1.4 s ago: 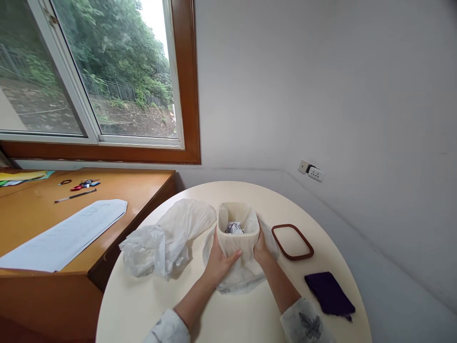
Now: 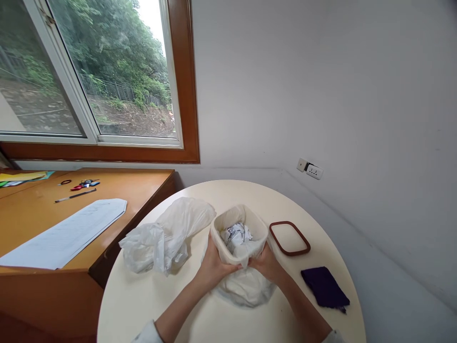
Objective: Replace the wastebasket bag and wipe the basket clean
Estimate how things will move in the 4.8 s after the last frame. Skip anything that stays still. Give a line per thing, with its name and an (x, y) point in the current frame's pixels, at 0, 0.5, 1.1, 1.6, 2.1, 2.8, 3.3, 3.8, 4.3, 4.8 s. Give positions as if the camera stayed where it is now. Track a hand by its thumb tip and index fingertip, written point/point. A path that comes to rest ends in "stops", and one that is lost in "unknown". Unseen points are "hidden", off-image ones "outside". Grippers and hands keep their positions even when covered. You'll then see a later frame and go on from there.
brown square rim ring: (289, 238) (289, 238) (289, 238) (289, 238) (288, 238) (258, 186) (228, 189) (233, 200) (235, 205) (237, 205)
left hand: (242, 264)/(220, 221) (233, 268)/(221, 224) (241, 262)/(223, 221) (237, 257)/(213, 222) (227, 248)/(225, 236) (218, 202)/(216, 192) (214, 199)/(208, 184) (214, 201)/(216, 191) (217, 202)/(220, 192) (218, 202)/(221, 193)
right hand: (244, 260)/(249, 230) (243, 264)/(251, 229) (242, 257)/(250, 229) (262, 239)/(268, 221) (281, 245)/(280, 247) (272, 208)/(266, 207) (250, 212)/(246, 211) (260, 203)/(256, 193) stops

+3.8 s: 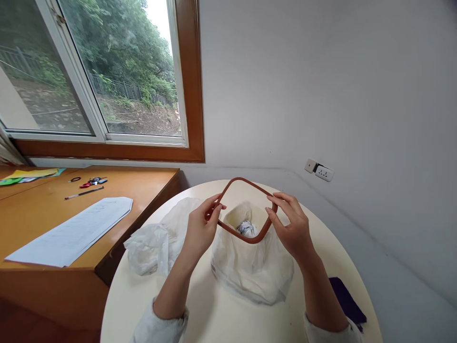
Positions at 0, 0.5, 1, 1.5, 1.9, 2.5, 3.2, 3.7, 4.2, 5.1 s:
brown square rim ring: (244, 210) (246, 215) (248, 215) (248, 215) (248, 218) (251, 214) (252, 217) (253, 221) stops
left hand: (221, 206)/(223, 195) (225, 208)/(228, 196) (225, 208)/(228, 197) (225, 208)/(228, 197) (225, 207)/(225, 197) (229, 209)/(226, 196) (232, 216)/(234, 207) (233, 217)/(235, 209) (232, 218)/(237, 209) (232, 222)/(236, 220)
right hand: (272, 210)/(268, 199) (275, 210)/(268, 201) (276, 210)/(269, 202) (275, 211)/(269, 203) (275, 210)/(269, 202) (274, 219)/(265, 210) (272, 227)/(274, 237) (269, 221)/(269, 231) (271, 219)/(269, 209) (270, 223)/(266, 215)

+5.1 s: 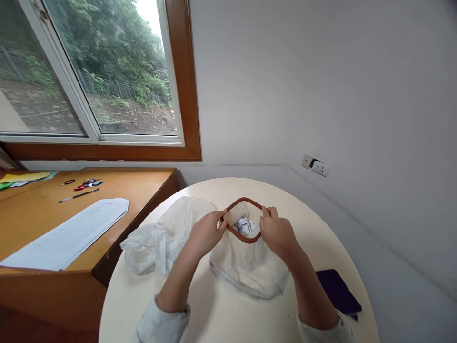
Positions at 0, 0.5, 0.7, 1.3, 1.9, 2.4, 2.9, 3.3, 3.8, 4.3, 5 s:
small wastebasket lined with a white bag: (246, 249) (246, 250) (245, 253) (238, 250) (235, 244) (235, 242) (235, 238) (238, 230) stops
brown square rim ring: (246, 220) (242, 219) (242, 222) (240, 221) (237, 215) (237, 213) (238, 210) (241, 203) stops
left hand: (227, 219)/(231, 217) (227, 229)/(226, 220) (208, 239)/(213, 226) (208, 258)/(212, 264) (209, 263)/(214, 265) (209, 265)/(215, 265) (209, 263)/(215, 265) (208, 265)/(215, 265) stops
right hand: (265, 219)/(261, 211) (263, 212)/(255, 203) (258, 221)/(254, 206) (247, 251)/(244, 231) (240, 245)/(239, 226) (240, 240)/(240, 225) (240, 232)/(242, 223) (243, 225)/(246, 218) (242, 226)/(245, 216) stops

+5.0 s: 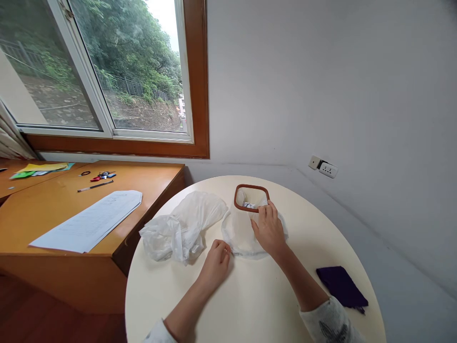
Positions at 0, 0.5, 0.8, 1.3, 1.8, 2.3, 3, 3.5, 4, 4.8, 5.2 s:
small wastebasket lined with a white bag: (251, 222) (251, 220) (251, 218) (251, 215) (252, 213) (252, 213) (252, 212) (253, 209) (253, 210) (252, 213) (251, 217)
brown square rim ring: (252, 198) (252, 196) (252, 195) (252, 192) (252, 192) (252, 191) (253, 190) (254, 188) (254, 189) (253, 192) (252, 195)
right hand: (254, 219)/(257, 211) (254, 217)/(256, 209) (255, 215)/(257, 208) (256, 213)/(258, 205) (256, 211)/(258, 203) (256, 210)/(258, 203) (255, 209)/(258, 201) (258, 207)/(260, 200) (256, 204)/(259, 200) (258, 206)/(258, 201) (257, 210)/(257, 206)

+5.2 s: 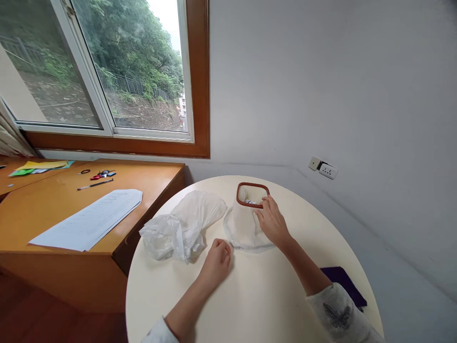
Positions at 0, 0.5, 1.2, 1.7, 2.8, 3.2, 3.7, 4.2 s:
small wastebasket lined with a white bag: (252, 217) (250, 217) (244, 212) (239, 208) (242, 205) stops
brown square rim ring: (253, 195) (251, 195) (244, 190) (239, 187) stops
purple cloth: (346, 286) (346, 286) (346, 286) (346, 286) (337, 283) (330, 281) (282, 277) (239, 265)
left hand: (224, 258)/(230, 255) (224, 258)/(230, 254) (225, 258)/(231, 254) (224, 257)/(230, 253) (227, 255)/(232, 252) (227, 255)/(232, 253) (229, 253)/(234, 252) (229, 244)/(233, 249)
right hand: (258, 210)/(258, 206) (256, 211)/(256, 208) (248, 205)/(248, 201) (243, 200)/(242, 197) (334, 278)/(333, 258) (329, 285)/(328, 266) (281, 285)/(276, 262) (237, 272)/(236, 251)

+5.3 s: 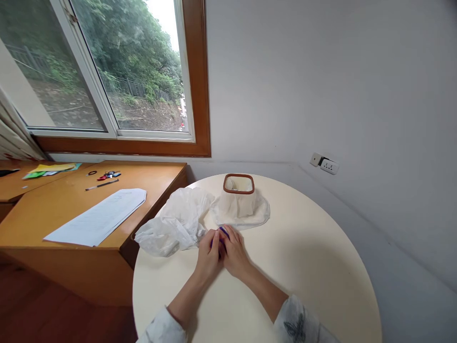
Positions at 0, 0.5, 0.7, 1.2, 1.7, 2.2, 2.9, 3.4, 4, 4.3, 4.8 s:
left hand: (219, 233)/(223, 241) (226, 265)/(231, 270) (234, 286)/(240, 275) (252, 313)/(257, 278) (252, 315)/(255, 276) (253, 315)/(255, 277) (250, 292)/(254, 280) (242, 238)/(244, 243) stops
right hand: (222, 244)/(219, 231) (267, 271)/(261, 251) (274, 284)/(268, 260) (268, 303)/(263, 270) unknown

